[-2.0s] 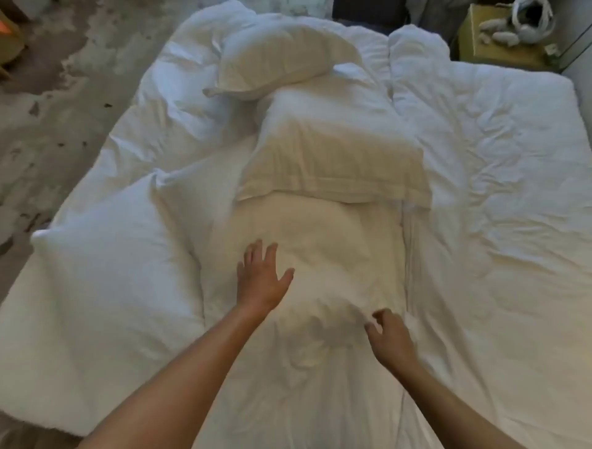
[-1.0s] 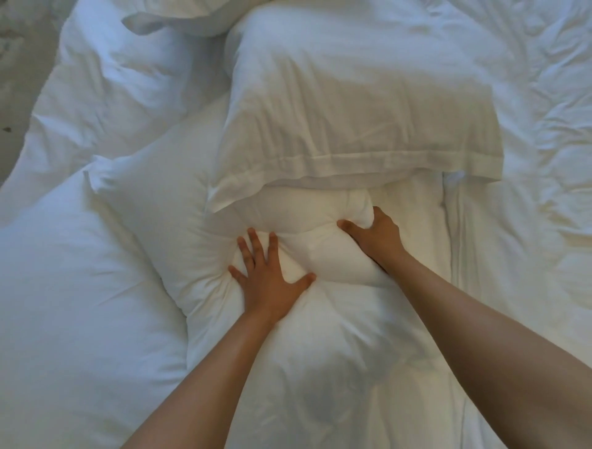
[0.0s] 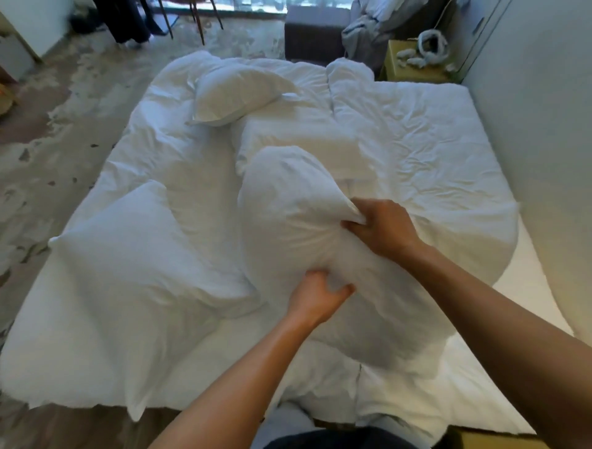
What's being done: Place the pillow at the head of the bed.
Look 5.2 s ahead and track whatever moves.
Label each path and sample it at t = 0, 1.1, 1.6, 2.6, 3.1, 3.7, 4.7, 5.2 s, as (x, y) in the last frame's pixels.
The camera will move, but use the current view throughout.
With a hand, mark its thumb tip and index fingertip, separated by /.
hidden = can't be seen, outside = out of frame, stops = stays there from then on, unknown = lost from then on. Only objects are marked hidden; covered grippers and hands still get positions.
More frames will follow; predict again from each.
white pillow: (352, 259) (420, 287) (404, 282) (386, 272) (436, 271) outside outside outside
left hand: (353, 283)/(327, 269) (400, 258)/(409, 216) (398, 232)/(390, 235) (368, 217)/(363, 215) (384, 188)/(381, 197) (562, 175)/(556, 183) outside/(588, 220) (590, 210)/(587, 217)
right hand: (347, 224)/(349, 216) (426, 265)/(439, 260) (475, 268)/(484, 273) (470, 289)/(487, 300) (523, 259)/(543, 267) outside outside outside

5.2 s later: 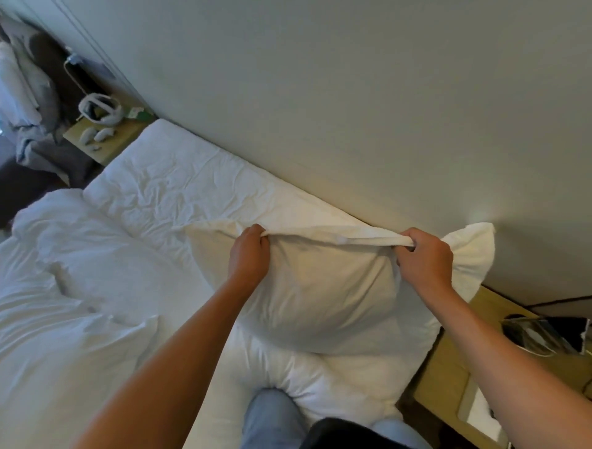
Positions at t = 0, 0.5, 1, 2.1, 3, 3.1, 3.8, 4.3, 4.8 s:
white pillow: (328, 287) (312, 268) (292, 251) (346, 200) (364, 192) (364, 191) (370, 199) (358, 197) (243, 348)
left hand: (260, 236)/(266, 240) (252, 185)/(255, 193) (235, 168)/(240, 175) (324, 202)/(311, 174) (382, 224)/(361, 187) (383, 217)/(362, 182) (354, 210)/(335, 183) (357, 214)/(337, 193) (252, 317)/(234, 307)
right hand: (400, 244)/(395, 245) (395, 237)/(391, 244) (370, 224)/(371, 236) (387, 219)/(402, 199) (456, 204)/(464, 203) (454, 203)/(462, 204) (399, 230)/(389, 200) (386, 231)/(387, 201) (299, 299)/(290, 270)

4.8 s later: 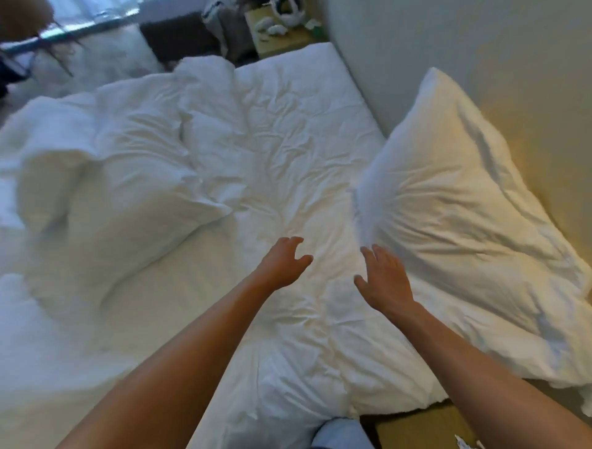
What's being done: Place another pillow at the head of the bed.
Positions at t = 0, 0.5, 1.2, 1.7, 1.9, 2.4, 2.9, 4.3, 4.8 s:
white pillow: (32, 343) (32, 343) (5, 394) (9, 393) outside (113, 381) (253, 342) (241, 363) (252, 353)
left hand: (311, 257)/(300, 239) (36, 401)/(39, 394) outside outside outside (44, 418)/(33, 404) (219, 356)/(215, 309) (204, 348)/(207, 349) (184, 330)/(196, 317)
right hand: (355, 274)/(364, 246) (109, 361)/(114, 330) (15, 388)/(56, 354) (17, 390)/(52, 375) outside/(15, 389) (84, 386)/(100, 368) (253, 357)/(261, 341) (277, 377)/(280, 382) (282, 375)/(296, 365)

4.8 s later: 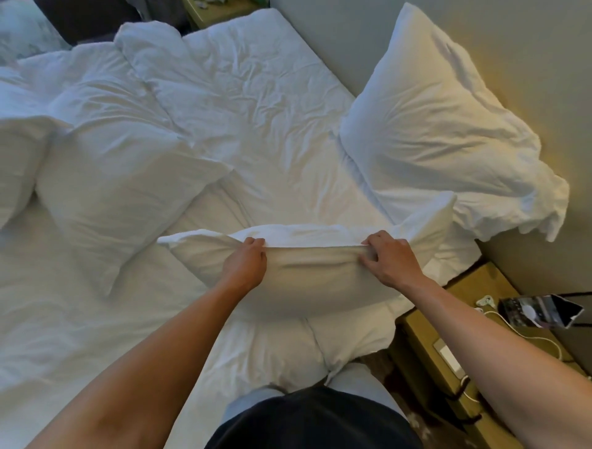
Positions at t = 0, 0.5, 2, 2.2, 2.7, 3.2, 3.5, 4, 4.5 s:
white pillow: (310, 270) (306, 283) (390, 196) (376, 194) (379, 179) (405, 171) (400, 170) (405, 179) (405, 179)
left hand: (260, 249)/(262, 241) (254, 244)/(252, 261) (368, 115)/(356, 128) (349, 119)/(339, 132) (357, 100)/(348, 113) (401, 107)/(399, 110) (388, 170)/(385, 145) (400, 204)/(390, 174) (404, 207)/(389, 188)
right hand: (361, 258)/(367, 250) (370, 253)/(374, 262) (431, 213)/(428, 223) (407, 214)/(406, 225) (417, 172)/(415, 180) (454, 168)/(450, 175) (421, 188)/(445, 169) (415, 212)/(429, 187) (420, 218)/(427, 195)

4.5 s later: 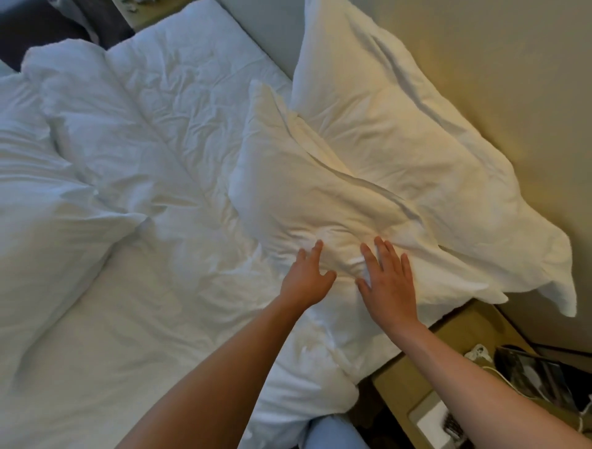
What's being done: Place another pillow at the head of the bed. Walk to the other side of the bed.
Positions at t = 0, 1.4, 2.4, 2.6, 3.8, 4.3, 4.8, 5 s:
right hand: (361, 280)/(369, 246) outside unknown

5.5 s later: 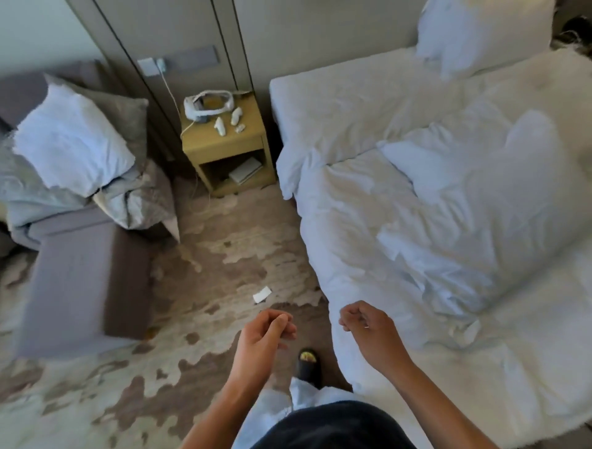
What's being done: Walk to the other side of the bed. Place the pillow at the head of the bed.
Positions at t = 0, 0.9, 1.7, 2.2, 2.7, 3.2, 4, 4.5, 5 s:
white pillow: (449, 153) (449, 153) (449, 153) (449, 153) (475, 135) (476, 134) (415, 104) (396, 114) (413, 111)
left hand: (282, 318)/(293, 323) (331, 119)/(333, 125) (376, 78)/(376, 83) (424, 97)/(421, 100) (452, 122)/(435, 121) (455, 123)/(449, 126) (410, 75)/(405, 73) (387, 87)/(389, 84) (402, 76)/(394, 74)
right hand: (344, 316)/(341, 323) (352, 164)/(348, 162) (394, 97)/(392, 98) (409, 129)/(409, 126) (443, 137)/(469, 147) (442, 141)/(467, 148) (430, 82)/(435, 91) (407, 60)/(409, 79) (437, 69)/(445, 92)

